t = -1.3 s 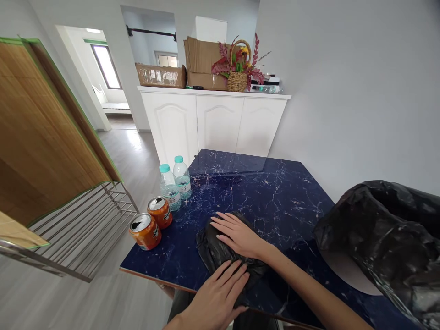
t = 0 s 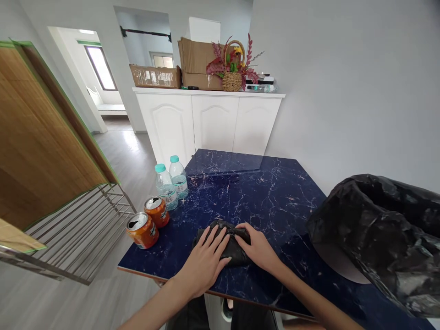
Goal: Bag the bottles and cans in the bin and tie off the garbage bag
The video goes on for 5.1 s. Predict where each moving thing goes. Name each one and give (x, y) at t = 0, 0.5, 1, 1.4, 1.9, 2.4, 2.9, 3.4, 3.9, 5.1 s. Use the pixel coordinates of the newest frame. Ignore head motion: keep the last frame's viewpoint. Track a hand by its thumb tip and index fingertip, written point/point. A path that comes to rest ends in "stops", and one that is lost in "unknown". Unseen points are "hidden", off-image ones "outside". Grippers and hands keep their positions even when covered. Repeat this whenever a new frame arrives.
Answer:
folded black plastic bag: (223, 244) (220, 241) (220, 240) (221, 240) (220, 240) (221, 240) (236, 225) (258, 198) (265, 199) (298, 195)
right hand: (238, 235)/(234, 231) (227, 247)/(220, 226) (228, 248)/(222, 225) (228, 247)/(222, 225) (227, 248)/(221, 226) (235, 250)/(232, 227) (290, 273)/(286, 247) (286, 268)/(281, 243) (283, 269)/(280, 242) unknown

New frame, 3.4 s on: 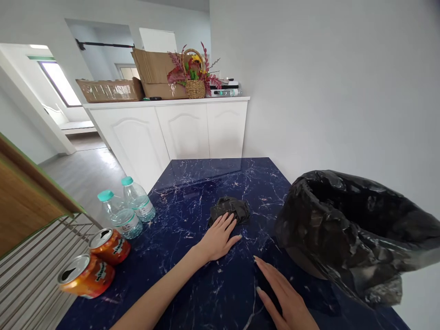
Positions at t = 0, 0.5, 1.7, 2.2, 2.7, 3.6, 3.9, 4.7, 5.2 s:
folded black plastic bag: (229, 211) (235, 211) (269, 199) (272, 211) stops
mauve plastic waste bin: (333, 237) (333, 237) (333, 237) (333, 237) (333, 237) (272, 232) (219, 240) stops
black bin liner bag: (349, 229) (349, 229) (349, 229) (349, 229) (349, 229) (274, 227) (218, 235) stops
left hand: (240, 239)/(240, 220) (238, 248)/(241, 227) (272, 220)/(279, 208) (246, 249)/(251, 230) (181, 294)/(189, 270) (164, 306)/(174, 279) (166, 305)/(176, 278) (106, 210)/(111, 197) (132, 190)/(130, 185)

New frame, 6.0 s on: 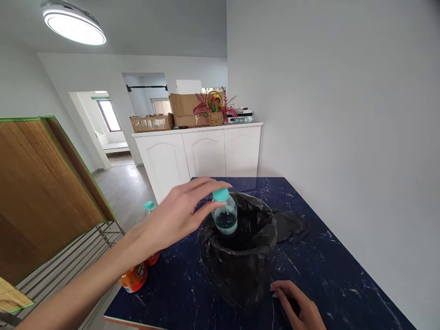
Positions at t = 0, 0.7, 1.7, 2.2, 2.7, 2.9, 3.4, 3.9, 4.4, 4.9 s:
clear bottle with teal cap: (224, 212) (230, 229) (217, 236) stops
clear bottle with teal cap: (151, 214) (151, 214) (151, 214) (159, 209) (200, 214) (232, 218) (235, 213) (227, 224) (221, 225) (221, 225)
orange soda can: (152, 258) (152, 258) (152, 258) (152, 258) (152, 258) (152, 258) (152, 258) (152, 258) (152, 258) (153, 243)
left hand: (222, 202)/(232, 186) (229, 232)/(232, 222) (170, 210)/(170, 194) (157, 200)/(156, 191) unknown

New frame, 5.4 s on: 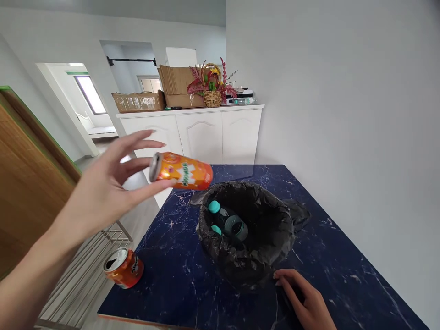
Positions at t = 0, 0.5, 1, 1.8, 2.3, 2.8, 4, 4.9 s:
black bin liner bag: (245, 235) (245, 235) (245, 235) (245, 235) (245, 235) (245, 235) (251, 202) (248, 160)
orange soda can: (181, 171) (245, 213) (248, 232) (248, 232) (248, 232) (248, 232) hidden hidden
orange soda can: (124, 269) (124, 269) (124, 269) (178, 192) (242, 198) (243, 219) hidden hidden
left hand: (173, 184)/(157, 132) (243, 211)/(248, 174) (114, 248)/(118, 230) (176, 206)/(164, 169) (247, 215)/(250, 191) (213, 188)/(210, 179) (196, 160)/(184, 164) (190, 99)/(167, 109)
right hand: (280, 277)/(274, 275) (280, 276)/(273, 274) (279, 281)/(275, 277) (280, 280)/(274, 276) (280, 277)/(273, 274) (280, 278)/(274, 275) (331, 152)/(332, 135) (328, 74)/(344, 79)

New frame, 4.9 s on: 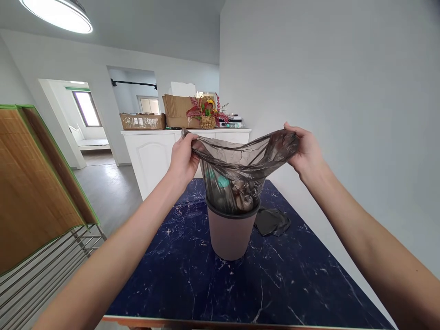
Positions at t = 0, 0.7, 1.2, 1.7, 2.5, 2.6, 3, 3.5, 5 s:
black bin liner bag: (237, 171) (193, 126) (115, 291) (144, 297) (169, 317) (166, 324) outside outside outside
left hand: (202, 134)/(188, 139) (66, 51)/(68, 46) (41, 196)/(2, 209) (70, 237)/(52, 231) (53, 241)/(54, 229) (53, 236)/(49, 228) (83, 228)/(64, 229) (164, 277)/(170, 257) (106, 285)/(131, 276)
right hand: (282, 123)/(291, 126) (300, 60)/(323, 46) (233, 198)/(233, 185) (255, 258)/(268, 268) (290, 240)/(279, 240) (288, 236)/(282, 237) (274, 239)/(275, 265) outside/(142, 283) (255, 245)/(260, 258)

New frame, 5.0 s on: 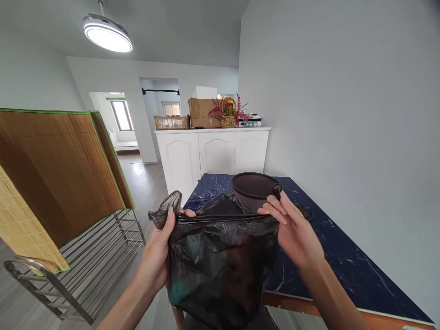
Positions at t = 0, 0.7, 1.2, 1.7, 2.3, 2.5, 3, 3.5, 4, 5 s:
black bin liner bag: (220, 261) (223, 274) (221, 289) (212, 274) (213, 273) (215, 274) (216, 277) (221, 258) (216, 249) (217, 255)
left hand: (178, 209)/(187, 214) (170, 198)/(170, 212) (216, 222)/(226, 228) (213, 232)/(216, 241) (178, 205)/(172, 224) (179, 207)/(172, 225) (179, 207)/(171, 226) (200, 201)/(196, 223) (215, 206)/(209, 205) unknown
right hand: (280, 194)/(283, 208) (288, 206)/(282, 213) (200, 240)/(194, 240) (213, 223)/(209, 229) (265, 218)/(256, 212) (277, 234)/(272, 218) (253, 244)/(236, 233) (234, 182)/(235, 203) (209, 207)/(216, 217) (192, 246)/(198, 212)

